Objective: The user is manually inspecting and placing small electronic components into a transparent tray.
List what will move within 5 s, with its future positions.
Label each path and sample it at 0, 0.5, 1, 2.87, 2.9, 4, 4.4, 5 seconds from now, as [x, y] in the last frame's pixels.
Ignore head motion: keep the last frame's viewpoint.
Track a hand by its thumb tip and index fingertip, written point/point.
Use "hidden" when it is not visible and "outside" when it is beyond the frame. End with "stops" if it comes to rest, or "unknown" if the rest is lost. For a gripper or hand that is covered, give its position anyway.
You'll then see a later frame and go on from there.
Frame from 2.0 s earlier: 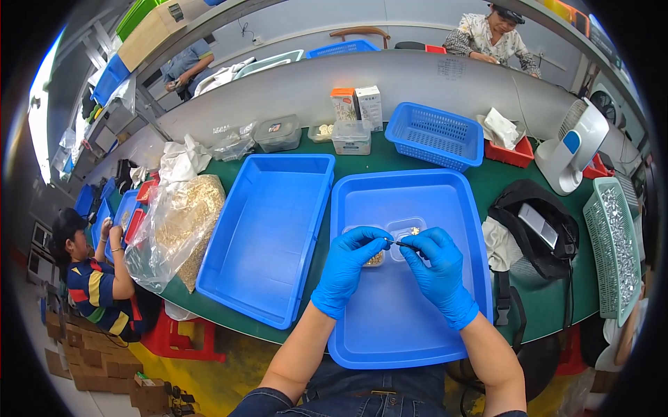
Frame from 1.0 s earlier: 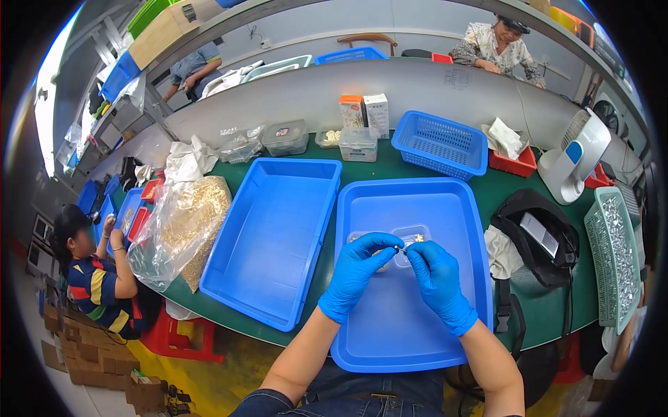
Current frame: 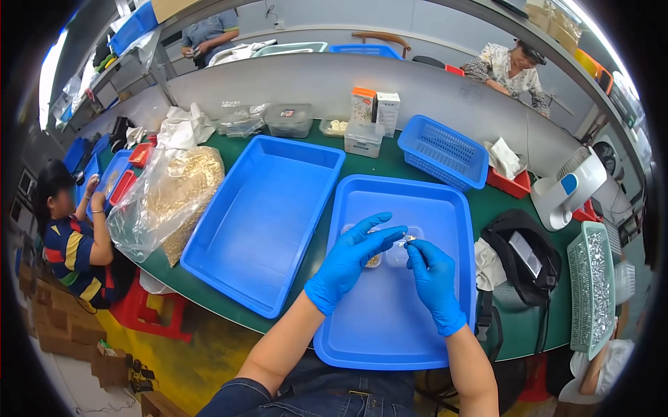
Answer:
thin black pin tool: [407, 245] [396, 247] [399, 249] [412, 245] [411, 246] [403, 249] [406, 262] [396, 262]
left hand: [387, 238]/[394, 221] [387, 238]/[393, 220] [384, 237]/[389, 224] [375, 228]/[382, 223] [375, 227]/[381, 222] [378, 241]/[375, 225] [361, 251]/[359, 245] [364, 242]/[364, 237]
right hand: [405, 253]/[404, 248] [398, 256]/[396, 252] [396, 257]/[399, 251] [403, 251]/[404, 247] [403, 251]/[404, 247] [402, 255]/[404, 251] [407, 263]/[408, 257] [395, 269]/[394, 263]

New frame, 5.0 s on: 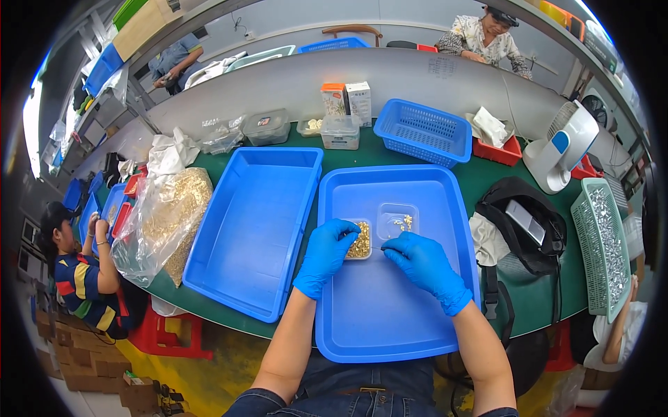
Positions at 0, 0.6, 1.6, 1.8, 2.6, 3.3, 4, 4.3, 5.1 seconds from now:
thin black pin tool: [389, 249] [389, 238] [385, 238] [386, 236] [385, 238] [371, 245] [403, 226] [401, 230] [393, 235]
small gold metal component: hidden [372, 234] [378, 237] [378, 235] [379, 238] [388, 228] [396, 219] hidden hidden
left hand: [355, 235]/[355, 229] [365, 237]/[368, 226] [370, 234]/[374, 230] [369, 233]/[374, 229] [372, 237]/[376, 231] [356, 219]/[370, 207] [354, 216]/[368, 203] [361, 219]/[365, 208] [363, 234]/[363, 219]
right hand: [388, 257]/[387, 250] [390, 243]/[389, 234] [389, 243]/[393, 238] [390, 241]/[393, 237] [390, 242]/[393, 239] [387, 243]/[384, 235] [397, 234]/[396, 228] [396, 237]/[397, 233] [394, 242]/[395, 242]

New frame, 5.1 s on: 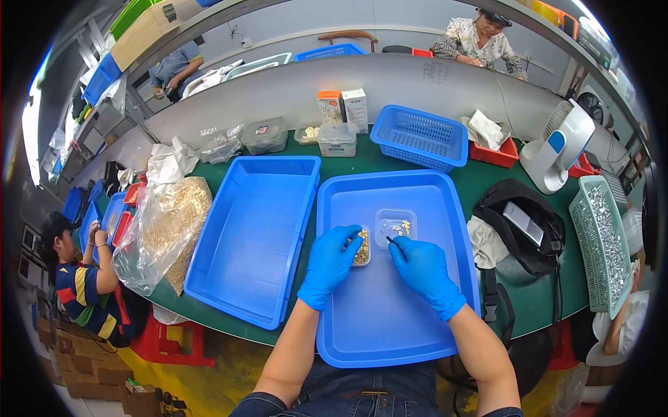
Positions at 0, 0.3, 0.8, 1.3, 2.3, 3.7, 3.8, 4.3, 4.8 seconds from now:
thin black pin tool: [391, 241] [383, 247] [378, 246] [377, 246] [382, 243] [388, 243] [386, 242] [391, 241] [386, 249]
small gold metal component: hidden hidden hidden [365, 242] [373, 240] [381, 237] [381, 237] hidden hidden
left hand: [362, 241]/[361, 226] [354, 249]/[352, 243] [352, 235]/[355, 229] [358, 241]/[362, 233] [368, 242]/[367, 220] [359, 225]/[367, 218] [360, 226]/[367, 220] [364, 233]/[368, 221] [355, 250]/[353, 243]
right hand: [392, 248]/[394, 248] [386, 253]/[388, 253] [382, 255]/[381, 249] [382, 256]/[378, 245] [385, 248]/[387, 243] [388, 246]/[392, 242] [384, 250]/[388, 247] [391, 246]/[395, 246] [384, 253]/[387, 251]

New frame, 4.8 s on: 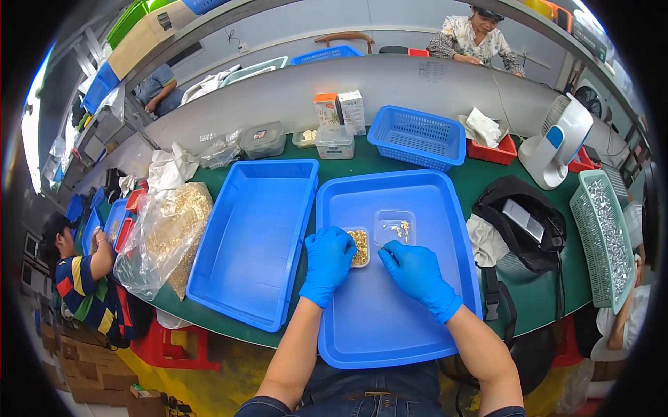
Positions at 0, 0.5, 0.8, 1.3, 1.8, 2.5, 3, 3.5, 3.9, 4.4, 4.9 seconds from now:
thin black pin tool: [385, 249] [379, 248] [378, 246] [383, 247] [381, 243] [387, 233] [380, 241] [388, 241] [393, 238] [387, 245] [379, 245]
small gold metal component: hidden hidden [366, 243] [373, 245] [371, 241] [381, 230] [375, 235] [381, 234] hidden hidden hidden
left hand: [354, 251]/[352, 245] [354, 242]/[355, 236] [359, 241]/[363, 236] [363, 244]/[367, 238] [365, 243]/[367, 237] [353, 227]/[367, 213] [356, 228]/[368, 213] unknown
right hand: [383, 254]/[386, 252] [380, 254]/[379, 248] [381, 254]/[377, 245] [381, 251]/[382, 247] [383, 248]/[385, 244] [382, 249]/[380, 245] [382, 246]/[381, 243] [387, 245]/[390, 242] [389, 244]/[392, 239] [385, 249]/[389, 246] [379, 253]/[379, 245]

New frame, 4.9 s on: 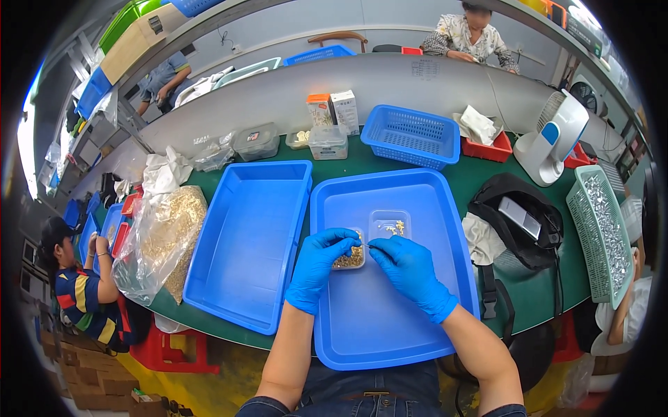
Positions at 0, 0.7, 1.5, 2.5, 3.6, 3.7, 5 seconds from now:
left hand: [351, 242]/[355, 237] [359, 246]/[362, 236] [351, 232]/[362, 215] [345, 227]/[359, 213] [360, 241]/[364, 239] [360, 241]/[364, 239] [356, 238]/[361, 225]

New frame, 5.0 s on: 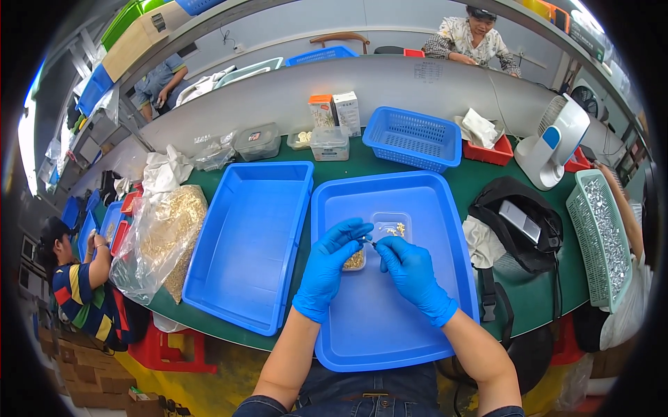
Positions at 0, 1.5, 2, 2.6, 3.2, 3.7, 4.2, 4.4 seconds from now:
thin black pin tool: [373, 244] [375, 249] [392, 241] [378, 252] [375, 250] [374, 250] [373, 247] [380, 249]
left hand: [357, 240]/[362, 226] [350, 230]/[354, 221] [353, 235]/[352, 222] [345, 249]/[345, 242] [351, 245]/[355, 238] [356, 246]/[357, 230] [361, 249]/[361, 229] [361, 249]/[361, 228]
right hand: [380, 248]/[379, 247] [374, 255]/[377, 250] [388, 245]/[392, 243] [377, 257]/[379, 255] [375, 257]/[374, 248] stops

